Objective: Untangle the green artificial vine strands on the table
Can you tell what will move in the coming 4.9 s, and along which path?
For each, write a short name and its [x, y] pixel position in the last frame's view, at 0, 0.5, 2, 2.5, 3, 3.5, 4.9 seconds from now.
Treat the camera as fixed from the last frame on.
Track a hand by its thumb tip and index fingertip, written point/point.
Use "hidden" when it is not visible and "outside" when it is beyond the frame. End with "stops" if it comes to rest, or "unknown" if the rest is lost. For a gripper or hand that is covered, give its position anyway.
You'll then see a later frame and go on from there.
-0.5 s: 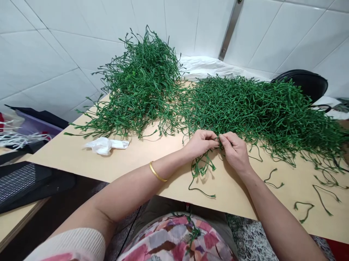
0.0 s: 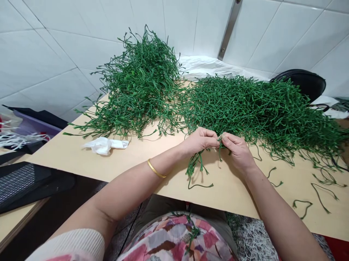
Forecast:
bunch of green vine strands: [197, 160] [205, 159] [202, 161] [201, 161] [205, 159] [200, 160] [204, 155]
left hand: [221, 144]/[216, 147] [218, 142]/[216, 143] [215, 141]/[216, 140] [221, 146]/[219, 146] [221, 140]/[216, 143] [219, 142]/[215, 146] [219, 133]/[213, 138]
right hand: [222, 137]/[225, 148] [220, 140]/[218, 139] [225, 140]/[220, 137] [224, 140]/[220, 136] [239, 133]/[234, 130] [218, 139]/[216, 141] [220, 140]/[217, 142]

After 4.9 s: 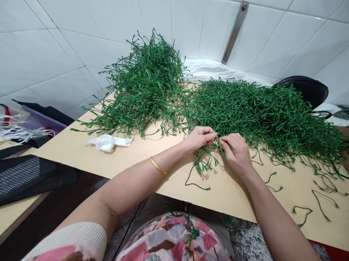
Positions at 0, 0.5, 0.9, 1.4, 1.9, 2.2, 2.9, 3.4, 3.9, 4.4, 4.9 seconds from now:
bunch of green vine strands: [205, 157] [208, 158] [207, 159] [205, 161] [204, 160] [205, 162] [207, 156] [210, 159] [209, 159] [202, 159] [200, 163]
single green vine strand: [193, 183] [193, 183] [193, 183] [193, 183] [193, 183] [193, 183] [193, 183] [193, 183] [193, 183] [200, 182] [198, 181]
left hand: [221, 135]/[215, 140] [221, 143]/[218, 142] [222, 145]/[216, 145] [224, 148]/[217, 147] [217, 146]/[213, 144] [216, 147]/[213, 147] [221, 138]/[213, 140] [221, 137]/[218, 142] [222, 137]/[216, 143] [222, 138]/[213, 144] [219, 140]/[211, 146]
right hand: [221, 142]/[218, 144] [225, 137]/[222, 145] [235, 134]/[222, 138] [224, 140]/[220, 144] [219, 144]/[215, 140] [220, 146]/[219, 152] [244, 134]/[239, 131] [226, 138]/[222, 143] [219, 142]/[214, 140] [213, 146]/[211, 140] [216, 143]/[216, 148]

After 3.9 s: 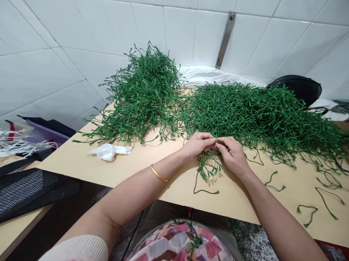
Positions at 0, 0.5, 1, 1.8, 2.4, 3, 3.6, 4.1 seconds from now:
bunch of green vine strands: [209, 162] [202, 162] [201, 166] [200, 156] [188, 133] [171, 118] [210, 142] [192, 134]
single green vine strand: [201, 191] [200, 186] [199, 185] [205, 195] [205, 195] [201, 196] [209, 201] [216, 204]
left hand: [220, 140]/[215, 146] [220, 140]/[212, 146] [217, 142]/[210, 149] [211, 130]/[205, 138] [189, 99]/[191, 108] [180, 85]/[180, 93] [222, 117]/[225, 123] [198, 105]/[203, 110]
right hand: [217, 144]/[213, 143] [212, 149]/[210, 143] [215, 146]/[215, 151] [252, 135]/[251, 144] [211, 156]/[205, 145] [201, 205]/[192, 182] [226, 134]/[222, 131] [222, 189]/[217, 194]

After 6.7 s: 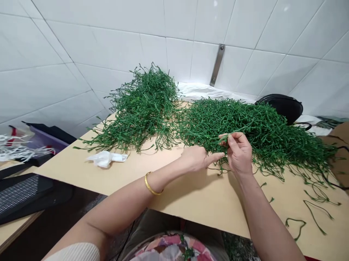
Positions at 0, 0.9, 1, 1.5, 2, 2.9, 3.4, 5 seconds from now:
small bunch of green vine strands: [224, 144] [210, 142] [211, 141] [215, 145] [212, 146] [204, 153] [205, 152] [185, 162]
left hand: [223, 155]/[202, 167] [206, 142]/[198, 131] [205, 139]/[201, 132] [207, 136]/[208, 144] [205, 135]/[208, 140] [207, 140]/[203, 148] [211, 142]/[206, 148] [200, 153]/[195, 157]
right hand: [229, 136]/[230, 137] [216, 143]/[214, 140] [217, 143]/[215, 140] [221, 141]/[222, 139] [218, 142]/[219, 140] [209, 147]/[205, 150] [210, 146]/[211, 153] unknown

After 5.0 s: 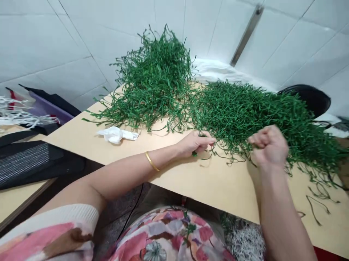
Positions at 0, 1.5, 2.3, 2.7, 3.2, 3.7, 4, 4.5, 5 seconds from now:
small bunch of green vine strands: [201, 146] [205, 147] [205, 147] [203, 150] [198, 150] [198, 156] [200, 153] [209, 147] [216, 149]
left hand: [219, 139]/[211, 143] [217, 140]/[212, 140] [214, 142]/[213, 142] [215, 143]/[213, 143] [219, 146]/[215, 146] [219, 155]/[213, 155] [220, 138]/[215, 145] [218, 133]/[225, 139] [226, 141]/[222, 139]

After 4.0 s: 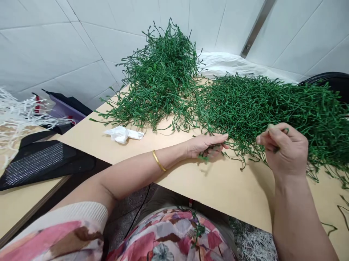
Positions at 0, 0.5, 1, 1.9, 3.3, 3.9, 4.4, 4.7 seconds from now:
small bunch of green vine strands: [206, 154] [217, 148] [224, 150] [221, 151] [217, 156] [224, 154] [216, 149] [221, 151]
left hand: [229, 138]/[223, 145] [227, 132]/[234, 139] [236, 142]/[231, 139] [231, 146]/[228, 144] [234, 157]/[233, 160] [232, 140]/[234, 145] [227, 141]/[225, 139] [230, 141]/[225, 141]
right hand: [270, 129]/[271, 140] [230, 153]/[231, 164] [231, 147]/[230, 146] [233, 146]/[229, 143] [237, 149]/[235, 161] [275, 135]/[261, 141] [252, 140]/[248, 144] [231, 146]/[230, 149]

